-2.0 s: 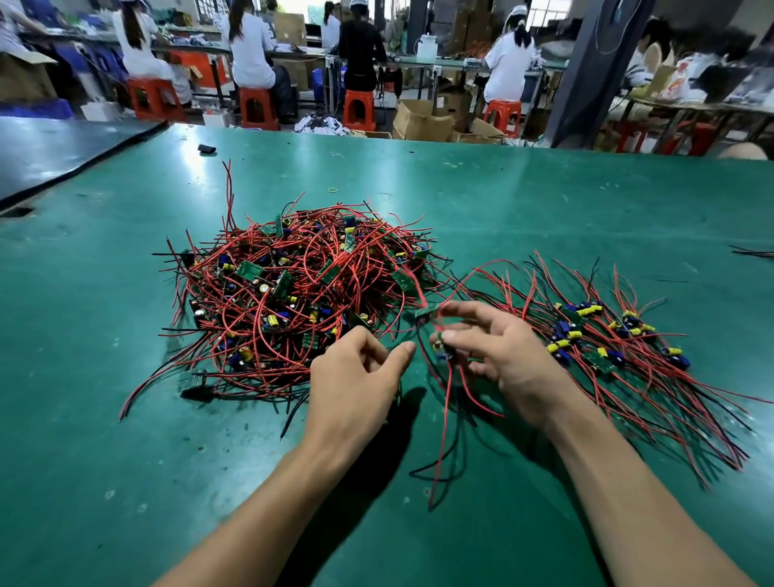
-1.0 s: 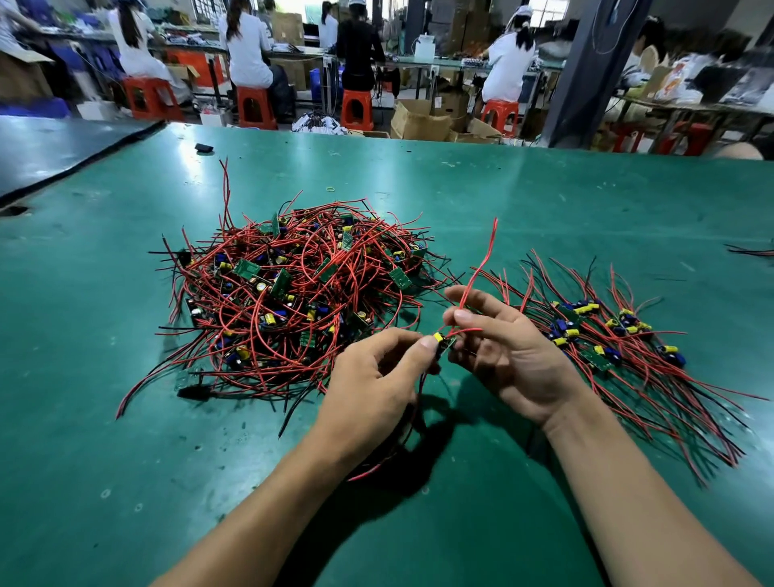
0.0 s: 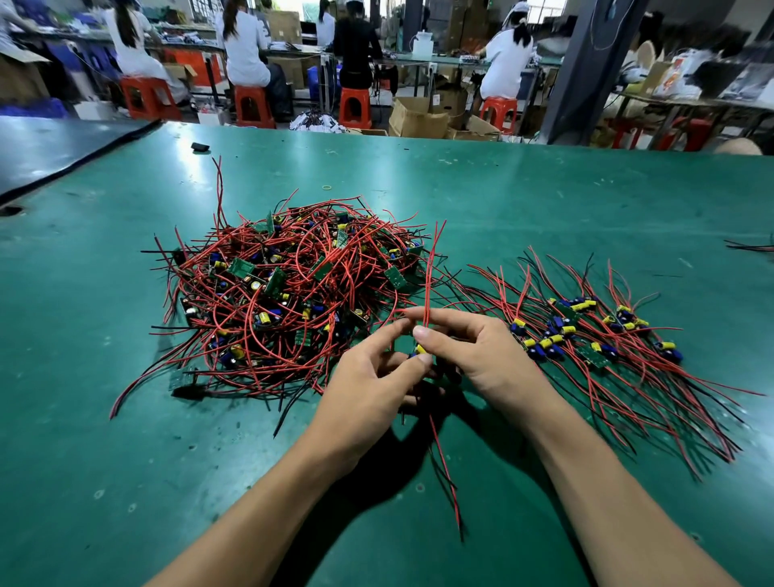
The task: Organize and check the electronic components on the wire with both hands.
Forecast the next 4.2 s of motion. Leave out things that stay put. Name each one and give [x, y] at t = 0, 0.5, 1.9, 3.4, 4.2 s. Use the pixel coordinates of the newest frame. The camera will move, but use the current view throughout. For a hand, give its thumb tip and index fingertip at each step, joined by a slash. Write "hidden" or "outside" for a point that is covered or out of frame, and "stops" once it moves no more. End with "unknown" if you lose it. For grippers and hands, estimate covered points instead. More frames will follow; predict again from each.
red wire with small circuit board: [423, 353] [419, 358] [420, 394] [415, 386] [404, 363]
left hand: [424, 354]/[411, 308] [416, 337]/[422, 339] [428, 374]/[439, 386] [425, 361]/[436, 375] [408, 321]/[401, 329]
right hand: [419, 331]/[407, 322] [417, 331]/[404, 339] [449, 309]/[441, 327] [449, 298]/[434, 318] [403, 340]/[390, 345]

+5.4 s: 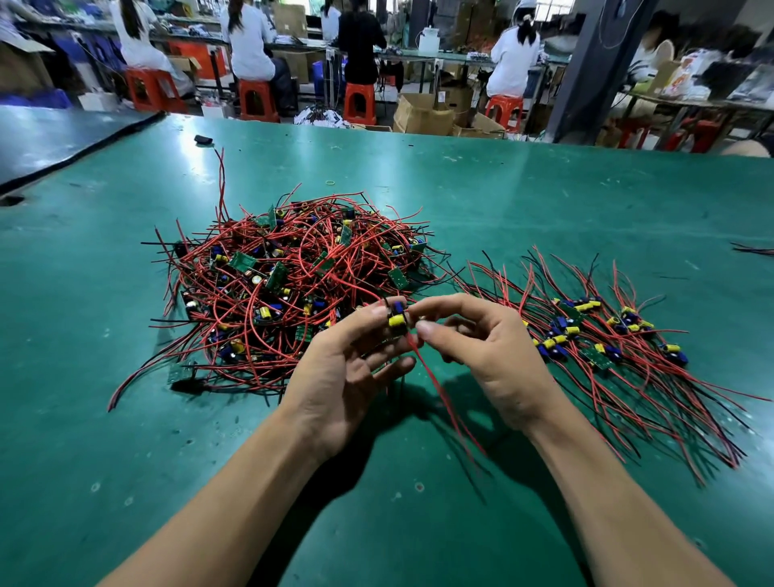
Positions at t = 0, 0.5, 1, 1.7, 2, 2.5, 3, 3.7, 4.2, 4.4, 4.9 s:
red wire with small circuit board: [397, 318] [433, 357] [418, 374] [413, 379] [415, 386] [410, 387] [410, 386] [412, 386] [427, 356] [431, 356] [514, 331]
left hand: [391, 317]/[411, 309] [427, 350]/[439, 349] [431, 364]/[428, 362] [422, 358]/[427, 364] [434, 363]/[436, 369] [429, 366]/[433, 373] [428, 362]/[427, 370] [427, 363]/[429, 370] [391, 316]/[425, 336] [401, 318]/[432, 329] [392, 327]/[380, 299]
right hand: [419, 326]/[413, 312] [421, 326]/[420, 325] [415, 332]/[426, 343] [422, 317]/[411, 337] [467, 294]/[448, 314] [483, 282]/[460, 299] [438, 313]/[425, 328] [493, 281]/[458, 289] [456, 296]/[433, 310] [412, 340]/[414, 322] [481, 315]/[493, 290]

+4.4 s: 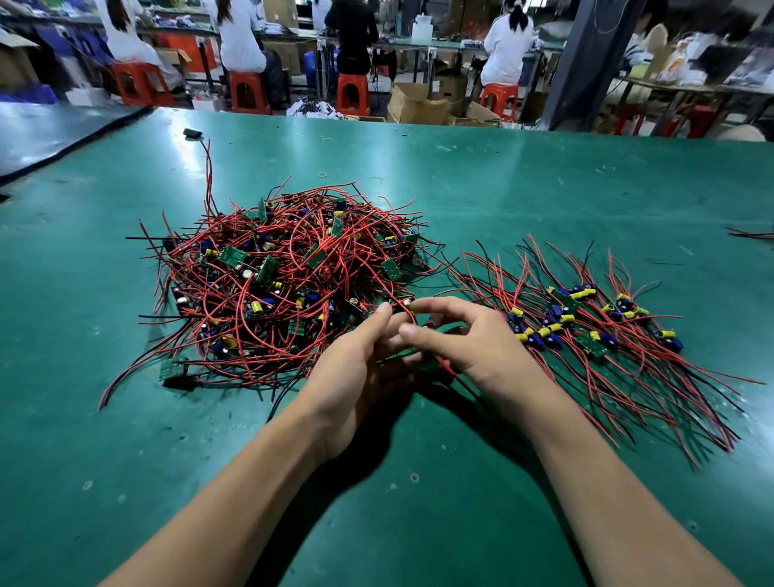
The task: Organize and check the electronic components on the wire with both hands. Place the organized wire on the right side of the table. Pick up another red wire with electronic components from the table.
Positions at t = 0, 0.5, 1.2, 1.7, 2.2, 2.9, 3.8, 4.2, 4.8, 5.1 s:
red wire with small circuit board: [423, 345] [508, 318] stops
red wire with small circuit board: [404, 305] [404, 305] [415, 292] [426, 349] [419, 328] [406, 350] [425, 338] [423, 361] [413, 375] [412, 379]
left hand: [393, 307]/[426, 318] [385, 317]/[372, 289] [421, 336]/[436, 315] [410, 367]/[449, 353] [423, 347]/[416, 302] [412, 334]/[412, 334] [424, 343]/[430, 339] [425, 349]/[436, 347] [424, 352]/[432, 367] [427, 358]/[433, 373]
right hand: [405, 330]/[408, 312] [475, 303]/[486, 278] [430, 333]/[438, 279] [414, 329]/[416, 309] [423, 310]/[435, 293] [400, 332]/[387, 325] [413, 312]/[418, 316] [412, 322]/[422, 326] [419, 307]/[411, 327] [444, 287]/[442, 306]

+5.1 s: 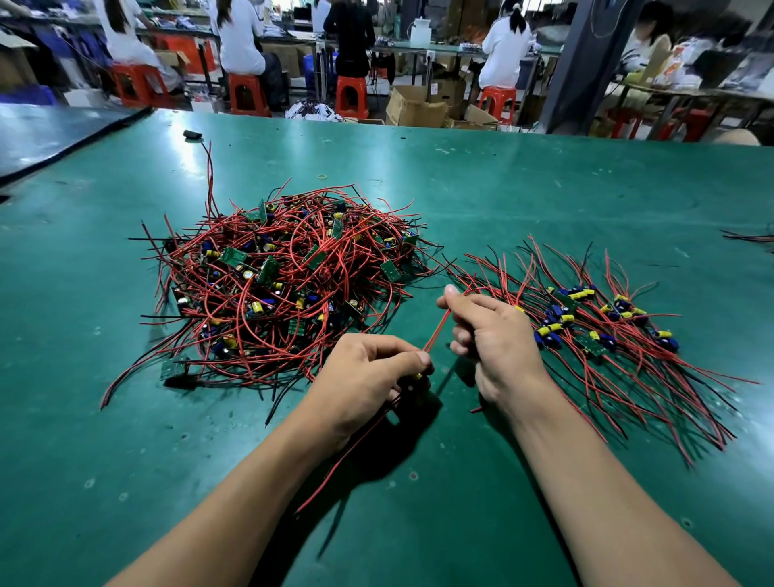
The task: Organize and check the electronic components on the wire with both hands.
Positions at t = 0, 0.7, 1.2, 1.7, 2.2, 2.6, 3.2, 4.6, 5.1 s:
red wire with small circuit board: [411, 380] [406, 377] [407, 384] [408, 375] [408, 385] [407, 379] [395, 356] [415, 341] [409, 369]
left hand: [426, 359]/[431, 374] [421, 357]/[428, 370] [424, 361]/[428, 375] [410, 352]/[419, 360] [424, 363]/[421, 373] [423, 360]/[421, 371] [403, 321]/[391, 327] [415, 325]/[428, 338] [412, 354]/[429, 353]
right hand: [442, 289]/[440, 307] [471, 271]/[465, 288] [482, 266]/[475, 298] [400, 327]/[396, 345] [455, 290]/[450, 299] [474, 278]/[470, 299] [404, 330]/[397, 330] [421, 308]/[397, 308] [407, 314]/[404, 333]

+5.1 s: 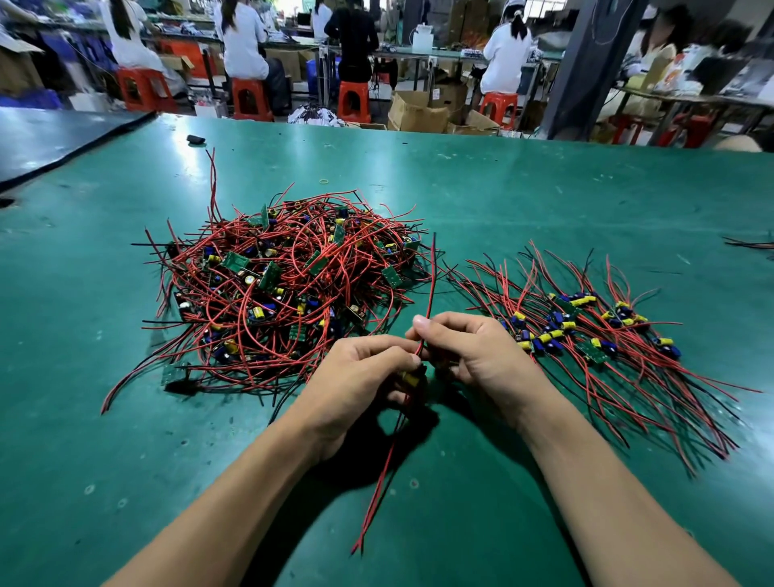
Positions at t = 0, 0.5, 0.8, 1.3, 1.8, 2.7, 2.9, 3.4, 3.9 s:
red wire with small circuit board: [411, 376] [412, 378] [416, 386] [415, 389] [406, 384] [414, 395] [413, 386] [407, 346] [458, 333]
left hand: [414, 361]/[431, 360] [419, 358]/[429, 362] [428, 368]/[434, 374] [428, 368]/[434, 376] [413, 362]/[421, 370] [427, 375]/[432, 388] [424, 361]/[430, 380] [350, 293]/[409, 322] [384, 311]/[390, 310]
right hand: [409, 320]/[406, 340] [406, 322]/[406, 344] [444, 300]/[434, 316] [478, 280]/[470, 294] [431, 301]/[419, 328] [469, 288]/[466, 307] [490, 283]/[475, 306] [477, 272]/[448, 303] [444, 311]/[449, 302]

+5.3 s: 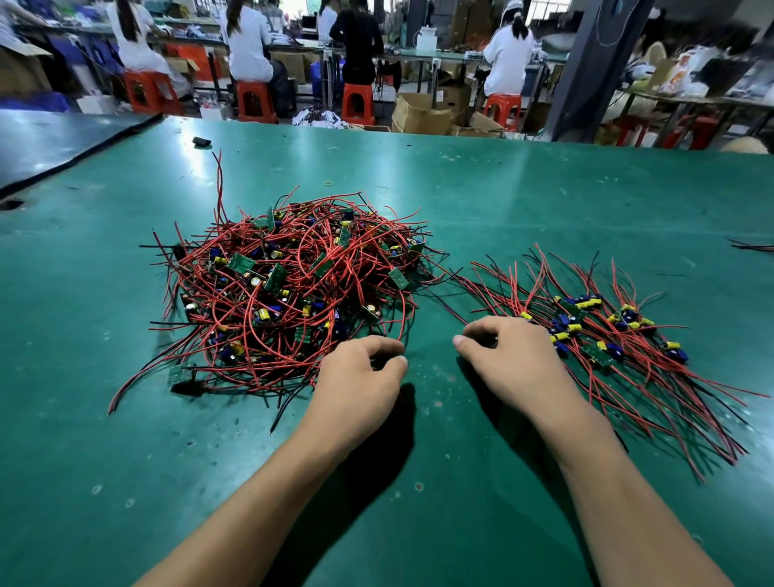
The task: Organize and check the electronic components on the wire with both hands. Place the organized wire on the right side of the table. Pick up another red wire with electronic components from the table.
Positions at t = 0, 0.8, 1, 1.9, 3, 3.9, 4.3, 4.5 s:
red wire with small circuit board: [398, 278] [410, 269] [410, 262] [398, 332] [420, 382] [413, 391] [407, 382] [404, 386]
left hand: [404, 357]/[408, 346] [422, 367]/[401, 360] [429, 332]/[388, 355] [426, 341]/[428, 381] [425, 365]/[425, 374] [423, 368]/[436, 384] [413, 352]/[430, 365] [416, 358]/[431, 374]
right hand: [456, 337]/[459, 337] [413, 322]/[409, 324] [424, 315]/[413, 316] [426, 333]/[400, 343] [407, 340]/[411, 340] [469, 296]/[467, 316] [416, 325]/[409, 345] [412, 329]/[406, 346]

